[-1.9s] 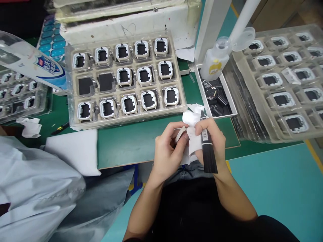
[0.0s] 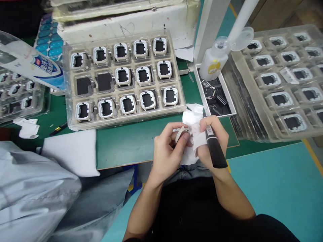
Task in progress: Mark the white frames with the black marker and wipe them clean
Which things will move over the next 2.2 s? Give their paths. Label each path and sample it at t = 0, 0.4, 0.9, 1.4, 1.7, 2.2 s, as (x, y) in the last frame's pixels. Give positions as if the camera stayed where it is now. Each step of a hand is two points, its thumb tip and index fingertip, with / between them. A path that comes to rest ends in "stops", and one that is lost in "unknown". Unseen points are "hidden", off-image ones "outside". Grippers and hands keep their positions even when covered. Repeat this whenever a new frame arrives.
white watch frame: (182, 134) (182, 135) (181, 135) (177, 132) (172, 130) (171, 130)
black marker: (213, 142) (206, 143) (217, 143) (226, 136) (214, 142) (209, 148)
white wiping cloth: (193, 135) (193, 133) (195, 135) (196, 129) (193, 129) (190, 127)
left hand: (189, 133)/(187, 128) (186, 136)/(188, 129) (189, 132)/(185, 129) (183, 128)/(177, 126) (178, 126)/(173, 123) (177, 125)/(171, 125)
right hand: (194, 135)/(202, 135) (191, 138)/(196, 136) (199, 131)/(204, 135) (204, 129)/(215, 127) (204, 135)/(206, 132) (195, 140)/(200, 140)

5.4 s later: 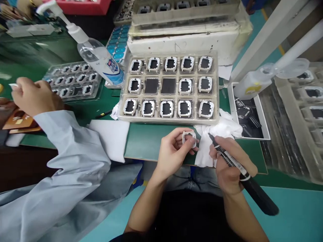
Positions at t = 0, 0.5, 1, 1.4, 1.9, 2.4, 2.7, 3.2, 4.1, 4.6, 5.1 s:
black marker: hidden (231, 168) (232, 166) (231, 166) (229, 168) (226, 169) (224, 171) (223, 171) (225, 170) (227, 171) (228, 170)

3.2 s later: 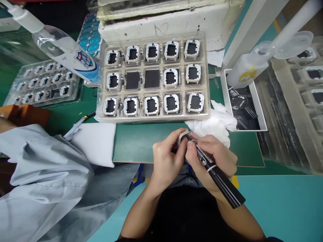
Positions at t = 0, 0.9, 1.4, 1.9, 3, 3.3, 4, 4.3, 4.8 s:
black marker: (216, 171) (218, 170) (220, 172) (221, 170) (221, 172) (223, 172) (225, 175) (226, 177) (230, 186)
left hand: (186, 139)/(189, 132) (189, 137)/(190, 134) (191, 138)/(190, 133) (189, 137)/(190, 132) (189, 138)/(190, 133) (191, 138)/(189, 133) (195, 139)/(189, 134) (193, 139)/(190, 134) (192, 144)/(190, 138)
right hand: (188, 143)/(193, 149) (191, 144)/(197, 149) (191, 145)/(197, 150) (191, 144)/(198, 149) (192, 144)/(198, 150) (192, 145)/(199, 152) (193, 150)/(201, 153) (192, 151)/(202, 153) (195, 161)/(206, 160)

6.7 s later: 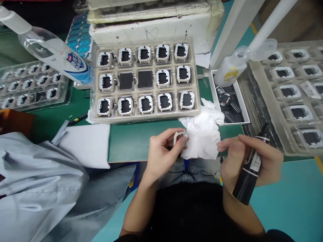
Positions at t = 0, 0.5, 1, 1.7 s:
black marker: (252, 166) (231, 173) (207, 169) (290, 138)
white wiping cloth: (202, 132) (202, 131) (202, 130) (218, 128)
right hand: (229, 139)/(240, 135) (215, 156)/(212, 159) (197, 156)/(194, 149) (258, 114)/(290, 113)

